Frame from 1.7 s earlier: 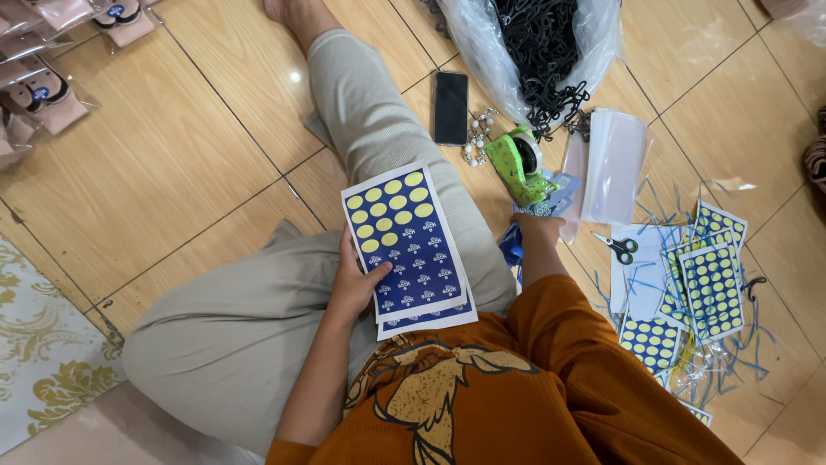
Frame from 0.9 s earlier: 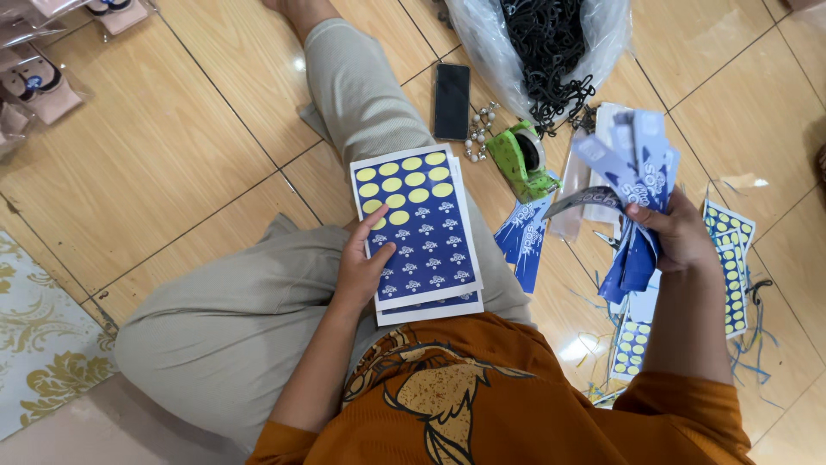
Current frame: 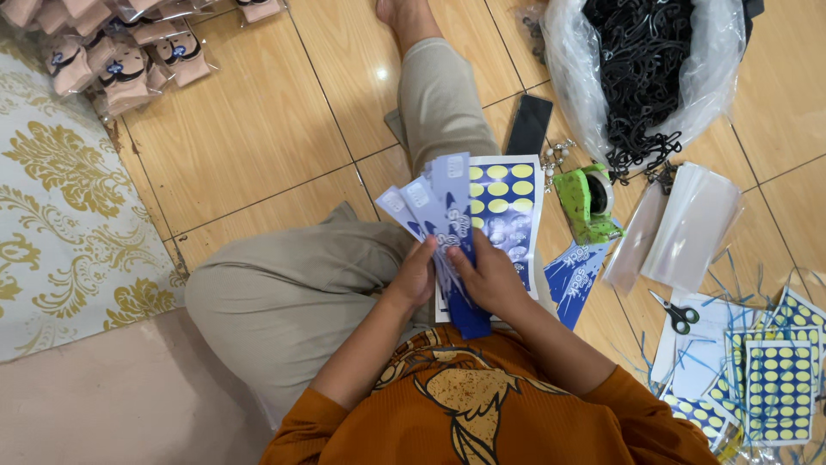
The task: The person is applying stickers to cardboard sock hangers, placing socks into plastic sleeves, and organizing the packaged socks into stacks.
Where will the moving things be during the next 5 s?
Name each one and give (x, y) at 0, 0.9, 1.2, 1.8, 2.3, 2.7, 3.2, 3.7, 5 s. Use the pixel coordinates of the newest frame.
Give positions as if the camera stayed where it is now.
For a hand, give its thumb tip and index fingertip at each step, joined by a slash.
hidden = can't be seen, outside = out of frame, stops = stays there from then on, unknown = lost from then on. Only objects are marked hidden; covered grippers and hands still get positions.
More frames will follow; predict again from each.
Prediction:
blue and yellow sticker sheets: (497, 232) (449, 231) (449, 230) (451, 227) (464, 225) (479, 206) (430, 204) (530, 174) (410, 234)
bunch of blue cardboard sock labels: (448, 239) (399, 247) (401, 246) (403, 246) (405, 242) (394, 231) (393, 243) (361, 244) (499, 279)
bunch of blue cardboard sock labels: (576, 274) (573, 261) (573, 261) (568, 256) (687, 294) (433, 229) hidden hidden hidden
left hand: (438, 233)/(452, 222) (402, 240)/(407, 219) (405, 240)/(409, 220) (408, 239)/(411, 219) (393, 231)/(417, 223) (368, 224)/(425, 201) (398, 227)/(405, 227) (368, 232)/(374, 219) (479, 263)/(469, 245)
right hand: (449, 251)/(456, 240) (557, 249)/(599, 280) (555, 249)/(587, 270) (549, 246)/(581, 262) (681, 309)/(677, 294) (413, 258)/(439, 193) (446, 216)/(445, 190) (549, 185)/(571, 143) (467, 245)/(458, 234)

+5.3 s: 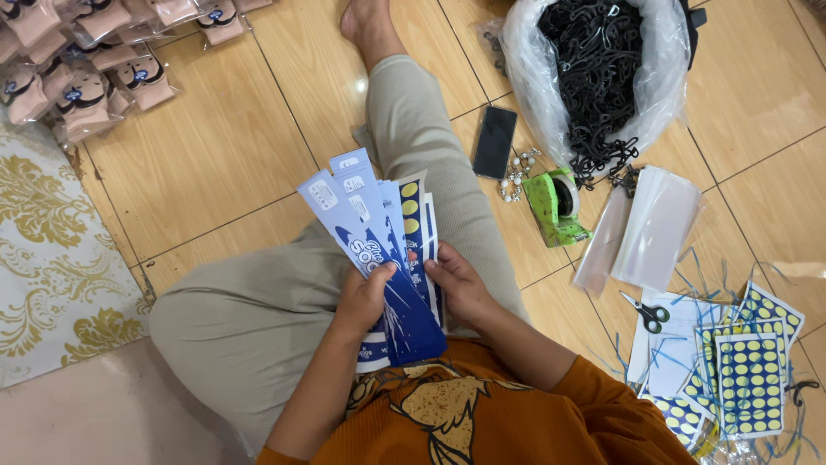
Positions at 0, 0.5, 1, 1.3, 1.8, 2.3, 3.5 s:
blue and yellow sticker sheets: (413, 258) (431, 232) (480, 217) (549, 252) (464, 206) (408, 239) (535, 353)
bunch of blue cardboard sock labels: (381, 258) (386, 259) (385, 253) (381, 264) (372, 258) (456, 268) (561, 382)
left hand: (398, 265)/(398, 244) (395, 256)/(415, 250) (391, 264)/(408, 255) (413, 280)/(426, 269) (397, 278)/(431, 265) (450, 266)/(455, 239) (355, 245)/(330, 208)
right hand: (427, 260)/(415, 252) (453, 244)/(455, 210) (513, 238)/(526, 201) (534, 252)/(569, 207) (508, 217)/(521, 174) (459, 260)/(455, 236) (563, 394)/(573, 368)

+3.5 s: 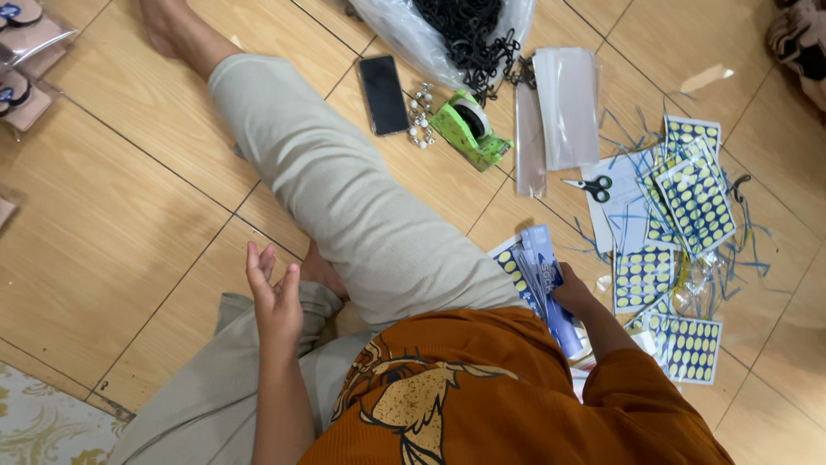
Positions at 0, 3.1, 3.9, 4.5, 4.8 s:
bunch of pink floral cardboard labels: hidden (575, 254) (540, 216) (540, 175) (529, 192)
left hand: (293, 267)/(249, 244) (289, 284)/(247, 269) (282, 290)/(240, 282) stops
right hand: (553, 296)/(553, 269) (560, 238)/(563, 210) (525, 230)/(560, 170) (536, 199)/(562, 166) (499, 196)/(535, 155)

